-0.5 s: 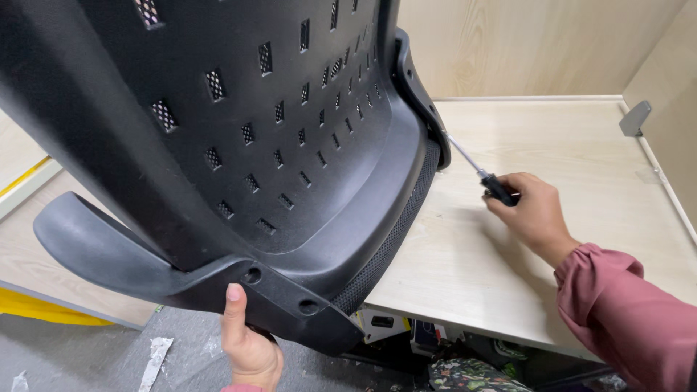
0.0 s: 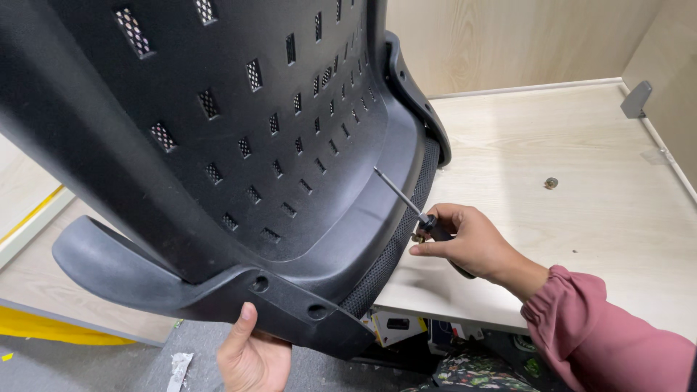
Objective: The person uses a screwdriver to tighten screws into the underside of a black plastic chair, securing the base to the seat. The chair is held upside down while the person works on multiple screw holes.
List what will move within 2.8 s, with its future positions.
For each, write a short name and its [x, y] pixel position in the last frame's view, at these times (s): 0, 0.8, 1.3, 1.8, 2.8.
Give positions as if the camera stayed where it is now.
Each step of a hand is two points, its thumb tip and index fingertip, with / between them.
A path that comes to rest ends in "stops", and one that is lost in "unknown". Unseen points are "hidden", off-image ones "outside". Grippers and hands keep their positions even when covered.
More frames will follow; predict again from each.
black-handled screwdriver: [426, 221] [468, 211] [486, 199] [483, 200] [496, 198]
metal screw with washer: [419, 235] [454, 231] hidden hidden [477, 218]
left hand: [248, 304]/[251, 274] [250, 299]/[275, 294] stops
right hand: [412, 252]/[421, 240] [458, 231]/[457, 227] [471, 213]/[476, 215] [472, 216]/[479, 222] [486, 210]/[487, 218]

